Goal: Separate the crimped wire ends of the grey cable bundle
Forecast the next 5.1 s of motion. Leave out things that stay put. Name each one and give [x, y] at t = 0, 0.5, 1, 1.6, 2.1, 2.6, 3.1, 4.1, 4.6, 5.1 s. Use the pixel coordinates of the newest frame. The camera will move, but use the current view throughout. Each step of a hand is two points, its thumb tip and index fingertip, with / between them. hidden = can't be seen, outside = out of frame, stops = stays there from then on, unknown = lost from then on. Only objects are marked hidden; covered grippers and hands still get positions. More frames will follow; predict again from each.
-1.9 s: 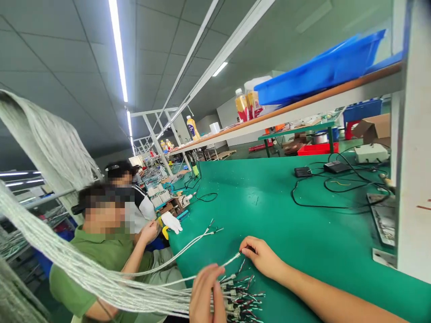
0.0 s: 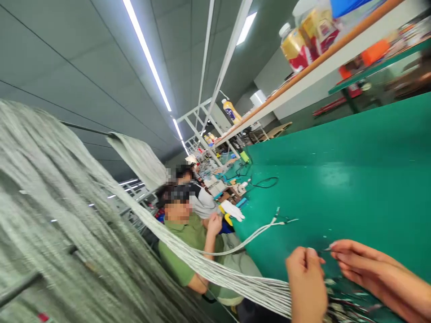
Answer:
grey cable with crimped wire ends: [319, 255] [318, 255] [317, 249] [313, 250] [316, 253] [323, 259] [332, 266] [317, 255] stops
right hand: [334, 253]/[328, 246] [332, 250]/[330, 249] [329, 246]/[327, 250] [326, 248]/[322, 250] [326, 245]/[325, 254] [323, 250]/[329, 264] [319, 244]/[344, 268] [334, 212]/[330, 212] [314, 245]/[329, 254] [332, 216]/[335, 217]

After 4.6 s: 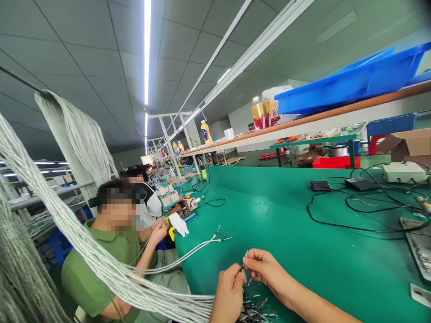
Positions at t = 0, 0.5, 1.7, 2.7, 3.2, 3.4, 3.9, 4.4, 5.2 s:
right hand: [242, 257]/[249, 266] [256, 235]/[257, 237] [252, 261]/[243, 254] [249, 260]/[242, 250] [246, 253]/[245, 251] [247, 246]/[246, 250] [247, 246]/[245, 248] [249, 255]/[244, 251] [255, 263]/[252, 263]

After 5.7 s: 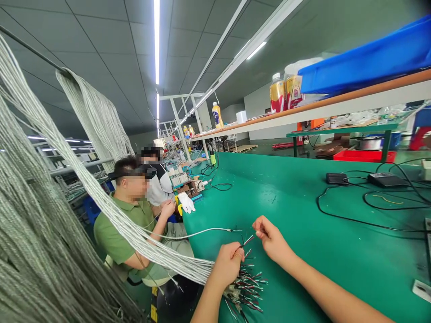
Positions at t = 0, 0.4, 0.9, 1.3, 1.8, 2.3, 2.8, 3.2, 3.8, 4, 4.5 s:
left hand: [244, 249]/[243, 263] [246, 250]/[243, 265] [246, 249]/[244, 264] [241, 243]/[243, 254] [243, 245]/[247, 251] [247, 253]/[251, 260] [245, 247]/[249, 254] [244, 247]/[248, 256] [240, 243]/[244, 252] [241, 244]/[245, 256] [244, 247]/[246, 262]
right hand: [260, 234]/[260, 232] [253, 226]/[252, 222] [253, 239]/[245, 237] [251, 238]/[242, 241] [247, 238]/[241, 238] unknown

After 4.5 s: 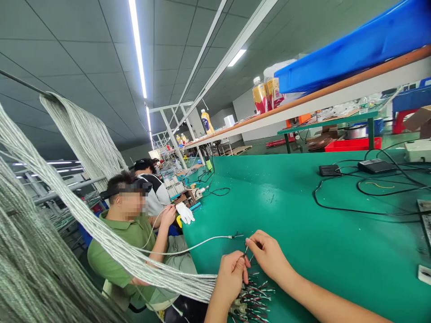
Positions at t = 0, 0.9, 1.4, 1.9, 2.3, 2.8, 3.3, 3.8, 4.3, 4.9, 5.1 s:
right hand: [245, 239]/[252, 252] [246, 241]/[247, 250] [245, 248]/[250, 252] [248, 248]/[248, 242] [247, 240]/[252, 234] [249, 237]/[256, 239] [249, 239]/[256, 239] [249, 239]/[251, 243] [243, 244]/[244, 233] [243, 243]/[249, 239] [248, 239]/[256, 234]

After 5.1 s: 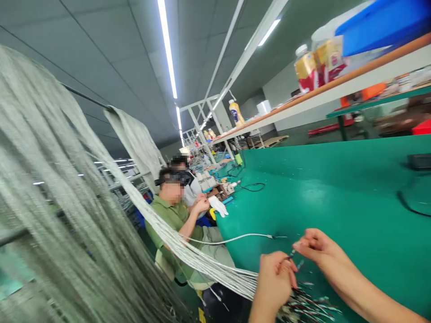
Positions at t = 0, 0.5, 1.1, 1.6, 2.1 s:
grey cable with crimped wire ends: [290, 257] [246, 238] [243, 237] [251, 234] [276, 249]
left hand: [287, 256]/[296, 271] [246, 238]/[258, 242] [246, 236]/[255, 240] [257, 240]/[258, 237] [266, 247]/[272, 262]

